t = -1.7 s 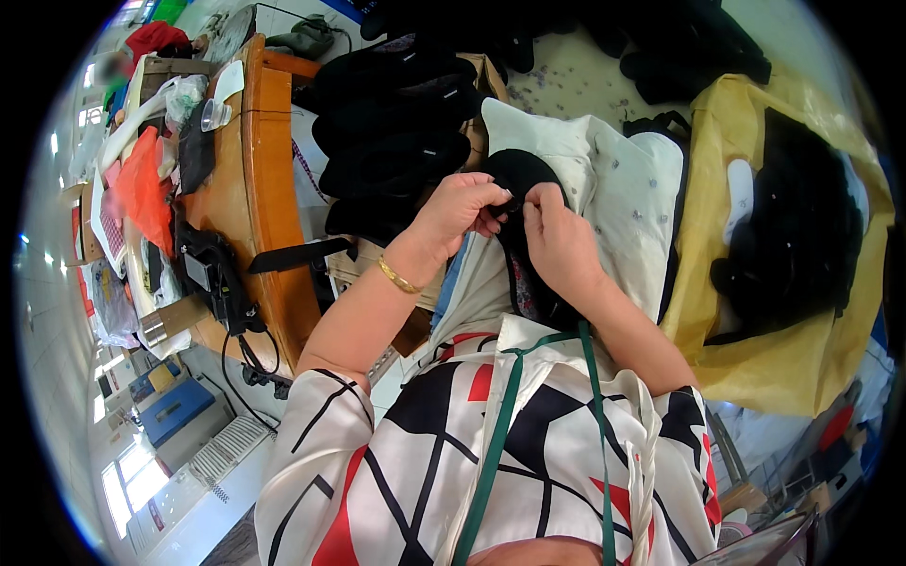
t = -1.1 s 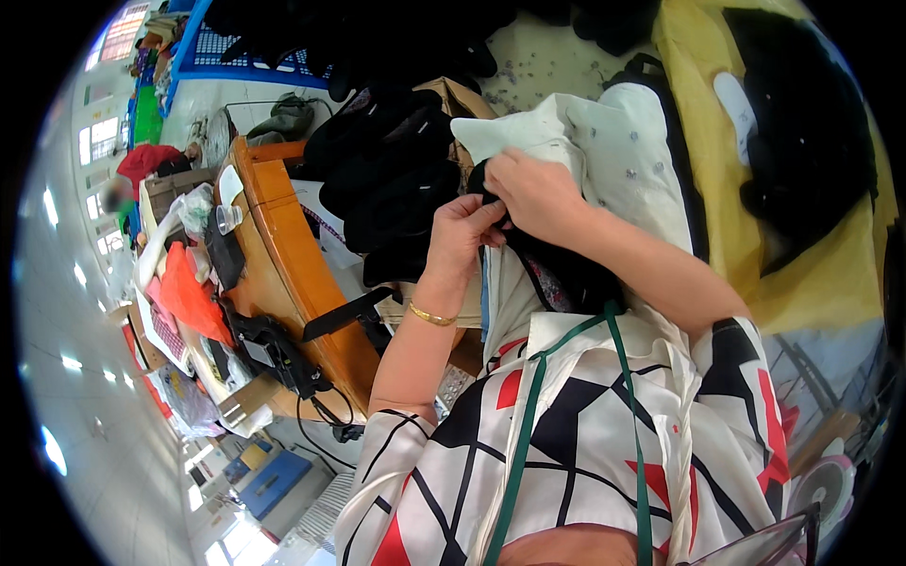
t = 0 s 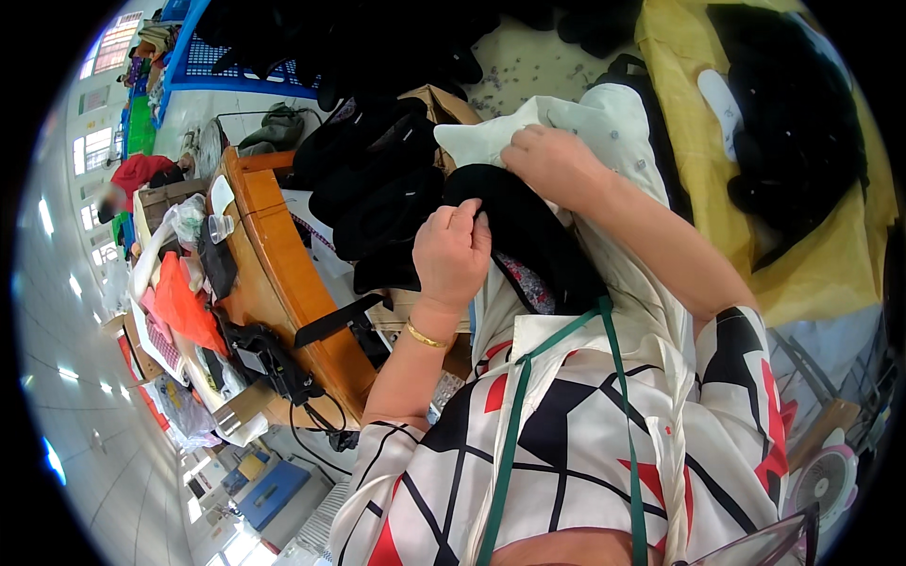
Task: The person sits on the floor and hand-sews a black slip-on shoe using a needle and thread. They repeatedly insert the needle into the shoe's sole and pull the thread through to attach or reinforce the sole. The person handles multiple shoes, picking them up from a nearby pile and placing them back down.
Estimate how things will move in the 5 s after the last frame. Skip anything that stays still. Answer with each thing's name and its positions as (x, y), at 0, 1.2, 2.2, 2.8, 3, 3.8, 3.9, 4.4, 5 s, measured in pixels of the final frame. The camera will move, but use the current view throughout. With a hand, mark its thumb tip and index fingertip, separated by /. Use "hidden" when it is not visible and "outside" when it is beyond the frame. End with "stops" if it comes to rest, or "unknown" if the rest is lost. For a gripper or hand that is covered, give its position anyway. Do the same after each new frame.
black slip-on shoe: (527, 238) (539, 302) (534, 305) (543, 297) (547, 293) (547, 293) (546, 301) (536, 306) (545, 298)
needle with black thread: (498, 160) (591, 253) (560, 244) (640, 228) (654, 233) (641, 470) (616, 479) (561, 245) (632, 208)
left hand: (486, 222)/(480, 204) (553, 255)/(567, 229) (553, 251)/(549, 255) (537, 251)/(536, 257) (542, 250)/(540, 252) (570, 247)/(548, 249) (582, 258)/(561, 263) (558, 253)/(554, 259) (551, 249)/(552, 256)
right hand: (521, 162)/(509, 155) (595, 244)/(595, 248) (575, 244)/(576, 243) (664, 201)/(662, 204) (685, 206)/(682, 210) (672, 500)/(665, 495) (649, 500)/(642, 496) (578, 248)/(580, 246) (652, 178)/(645, 183)

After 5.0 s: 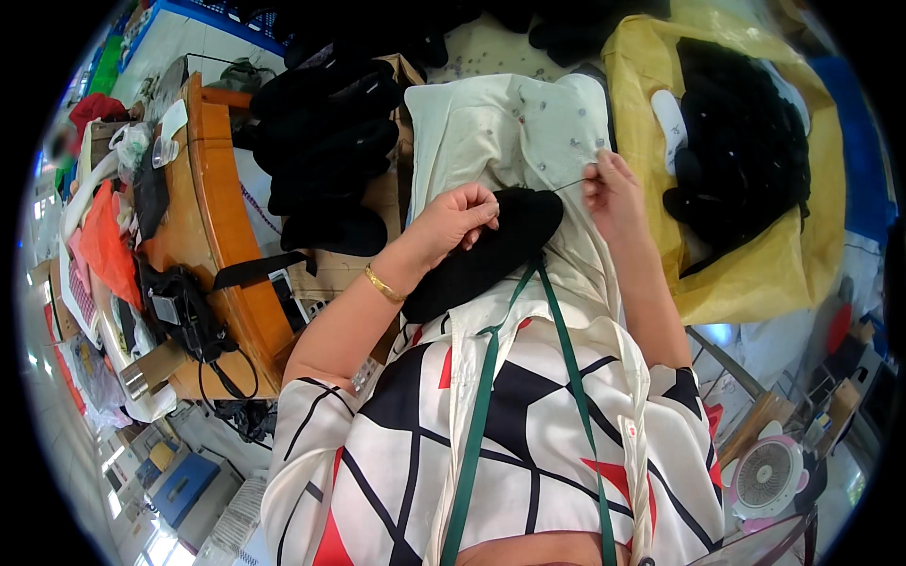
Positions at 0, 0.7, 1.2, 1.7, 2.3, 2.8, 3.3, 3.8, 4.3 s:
needle with black thread: (578, 181) (599, 195) (688, 157) (513, 180) (513, 197) stops
small thread snips: hidden (531, 263) (531, 263) (543, 253) (533, 212) (528, 208) (525, 208) (527, 208) (525, 236)
left hand: (496, 206)/(496, 214) (510, 207)/(502, 204) (513, 206)/(507, 204) (507, 189)/(504, 188) (508, 194)/(504, 198) unknown
right hand: (601, 155)/(594, 160) (627, 169)/(623, 170) (730, 140)/(733, 131) (535, 268)/(553, 257) (534, 219)/(553, 214) (530, 215)/(545, 211) (530, 218)/(546, 215) (528, 215)/(547, 216) (518, 241)/(536, 220)

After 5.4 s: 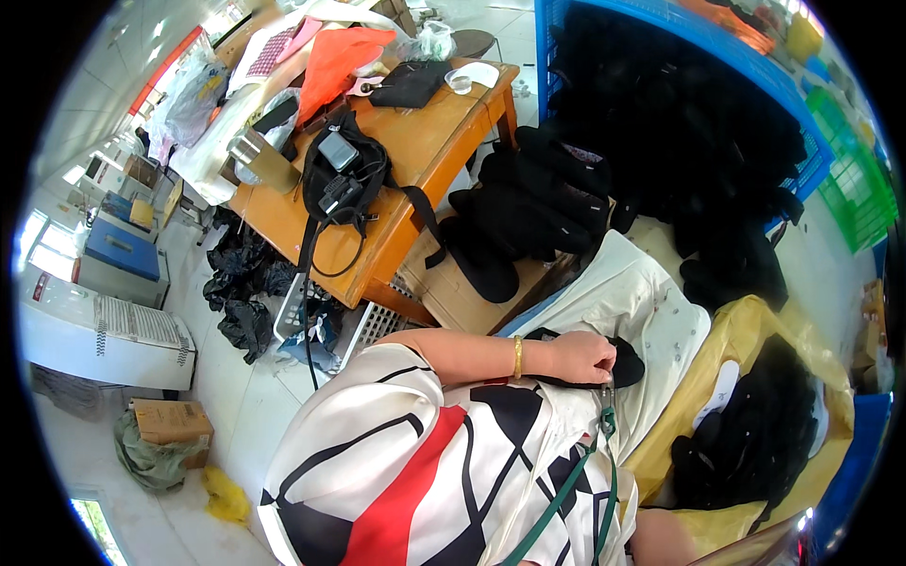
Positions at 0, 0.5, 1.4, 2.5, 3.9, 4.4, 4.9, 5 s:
black slip-on shoe: (592, 362) (586, 360) (596, 355) (607, 346) hidden hidden hidden hidden
needle with black thread: hidden hidden hidden hidden (661, 374) (666, 382) (665, 395) (662, 394)
large yellow woven sack: (743, 424) (743, 424) (743, 424) (743, 424) (743, 424) (743, 424) (701, 453) (694, 461)
left hand: (606, 380)/(601, 371) (603, 381)/(601, 372) (616, 360)/(601, 358) (599, 359)/(601, 355) (630, 335)/(632, 331) (674, 351)/(671, 357) (675, 368)/(670, 371) (673, 367)/(668, 369)
right hand: (761, 481)/(774, 469) (744, 456)/(753, 441) (715, 437)/(716, 421) (645, 372)/(646, 381) (663, 379)/(676, 368) (683, 398)/(692, 391) (667, 551)/(664, 558) outside

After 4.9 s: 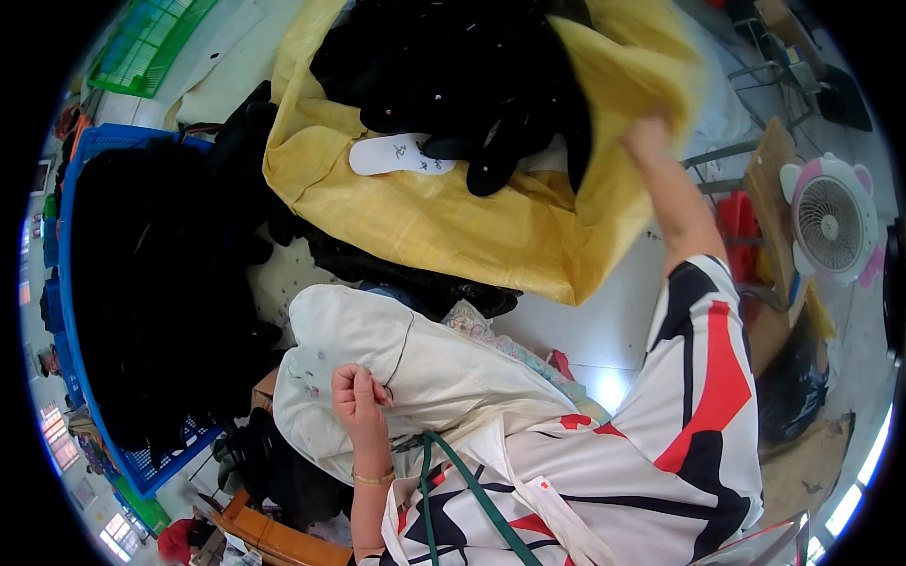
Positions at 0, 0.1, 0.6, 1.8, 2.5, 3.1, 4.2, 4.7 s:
needle with black thread: (396, 361) (397, 360) (393, 363) (390, 349) (362, 365) (363, 363) (248, 437) (296, 447)
large yellow woven sack: (481, 141) (495, 141) (452, 147) stops
black plastic bag: (411, 280) (411, 280) (411, 280) (375, 274) (370, 287) (378, 290) (314, 308) (314, 308)
bunch of black fabric bows: hidden hidden hidden hidden hidden hidden (358, 356) (366, 454)
left hand: (359, 371)/(365, 373) (359, 370)/(365, 373) (356, 353)/(355, 355) (367, 323)/(367, 326) (321, 310)/(319, 317) (326, 316)/(322, 320) (248, 439)/(256, 438) (288, 460)/(285, 451)
right hand: (627, 146)/(635, 141) (673, 169)/(683, 164) (487, 273)/(488, 273) (380, 326)/(389, 322) (441, 274)/(441, 255) (427, 310)/(421, 289) (383, 374)/(358, 352) (377, 441)/(358, 422)

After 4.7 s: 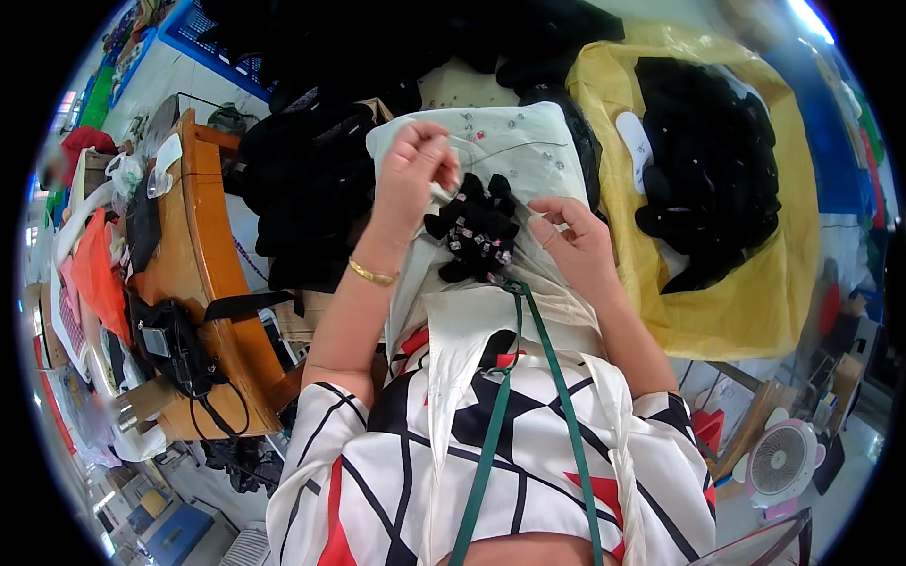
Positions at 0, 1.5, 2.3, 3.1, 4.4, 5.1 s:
needle with black thread: (467, 144) (498, 202) (500, 212) (504, 247) (501, 272) (498, 257)
single black fabric bow: hidden (480, 211) (484, 230) (499, 251) (499, 278) (488, 261)
left hand: (441, 140)/(447, 134) (487, 221)/(480, 211) (494, 238)/(495, 237) (482, 260)/(493, 239) (490, 278)/(498, 261) (492, 278)/(493, 262)
right hand: (529, 227)/(532, 201) (503, 193)/(500, 207) (502, 215)/(501, 220) (524, 250)/(515, 247) (509, 275)/(503, 267) (498, 267)/(487, 235)

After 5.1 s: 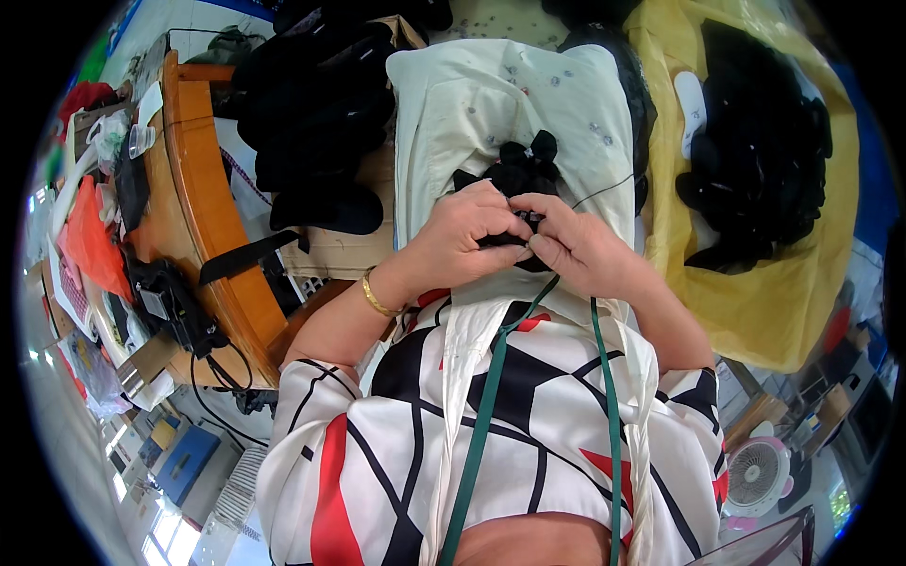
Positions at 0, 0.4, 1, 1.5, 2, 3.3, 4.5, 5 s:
black slip-on shoe: hidden (311, 154) (311, 154) (311, 154) (326, 133) (449, 199) stops
needle with black thread: (529, 235) (526, 227) (722, 203) (539, 172) (539, 164) (471, 203) (478, 200) (479, 200)
single black fabric bow: (518, 238) (517, 230) (459, 192) hidden hidden hidden hidden hidden
left hand: (519, 257)/(523, 239) (528, 243)/(525, 229) (479, 196)/(472, 190) (386, 122)/(389, 119) (277, 123)/(289, 122) (455, 194)/(466, 183) (464, 195)/(472, 190) (460, 190)/(465, 186)
right hand: (529, 249)/(521, 206) (535, 238)/(531, 228) (800, 175)/(795, 187) (530, 182)/(530, 178) (535, 184)/(535, 180) (476, 226)/(475, 218) (486, 208)/(486, 210) (488, 209)/(490, 205)

